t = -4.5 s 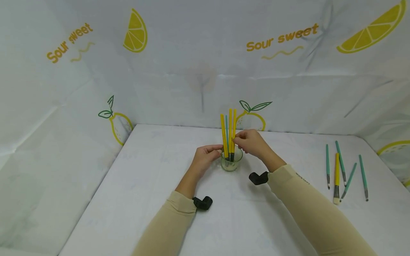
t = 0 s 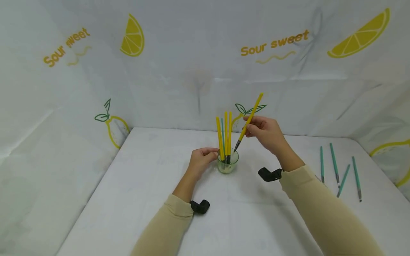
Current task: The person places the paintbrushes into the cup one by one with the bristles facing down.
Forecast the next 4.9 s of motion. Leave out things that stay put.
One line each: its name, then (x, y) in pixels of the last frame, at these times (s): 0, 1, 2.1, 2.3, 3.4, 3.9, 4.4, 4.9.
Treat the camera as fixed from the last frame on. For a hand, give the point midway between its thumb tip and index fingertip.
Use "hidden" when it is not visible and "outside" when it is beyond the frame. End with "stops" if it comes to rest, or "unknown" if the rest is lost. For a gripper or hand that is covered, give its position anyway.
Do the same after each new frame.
yellow paintbrush: (247, 124) (233, 138) stops
teal paintbrush: (322, 168) (322, 168) (322, 168) (322, 168) (321, 169) (316, 165) (311, 162) (286, 146)
right hand: (249, 123) (236, 139) (258, 135) (279, 136) (331, 169) unknown

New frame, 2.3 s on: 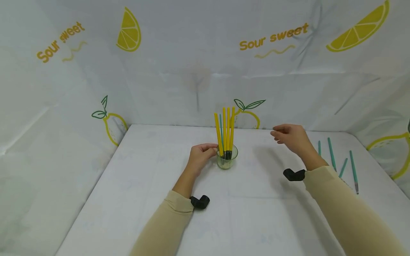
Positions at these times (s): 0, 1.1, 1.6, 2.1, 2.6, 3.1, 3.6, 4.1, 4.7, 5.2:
teal paintbrush: (320, 151) (320, 163) (315, 160) (310, 157) (286, 141) (266, 125) (250, 119) (238, 133) (235, 137) (235, 137)
right hand: (278, 131) (329, 163) unknown

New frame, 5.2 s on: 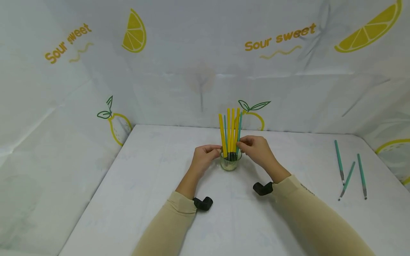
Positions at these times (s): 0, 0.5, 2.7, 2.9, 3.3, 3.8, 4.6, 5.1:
teal paintbrush: (340, 162) (340, 162) hidden (328, 156) (314, 147) (306, 140) (274, 128) (260, 124)
right hand: (242, 143) (252, 139) unknown

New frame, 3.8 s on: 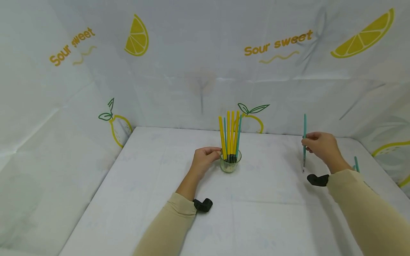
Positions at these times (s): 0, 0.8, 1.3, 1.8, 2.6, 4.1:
teal paintbrush: (304, 143) (273, 131) (259, 127) (244, 136) (241, 140) (241, 140)
right hand: (309, 140) (278, 130) (264, 128) (248, 137) (244, 142) (281, 143)

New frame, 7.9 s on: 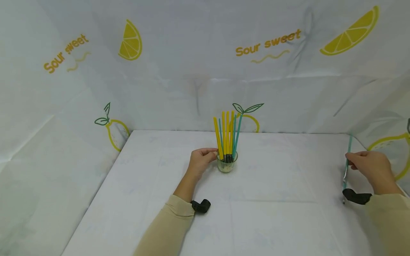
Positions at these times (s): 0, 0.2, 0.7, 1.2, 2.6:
teal paintbrush: (347, 161) (341, 147) (296, 137) (257, 130) (228, 142)
right hand: (357, 159) (349, 149) (303, 137) (261, 132) (230, 148)

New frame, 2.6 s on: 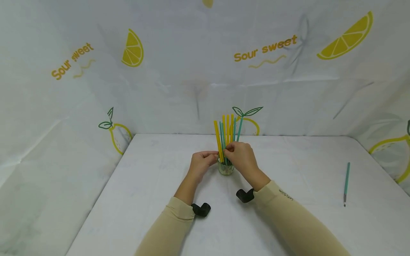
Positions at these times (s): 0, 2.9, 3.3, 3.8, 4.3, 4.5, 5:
teal paintbrush: (347, 184) hidden (291, 144) (252, 136) (235, 144) (232, 146) (229, 147)

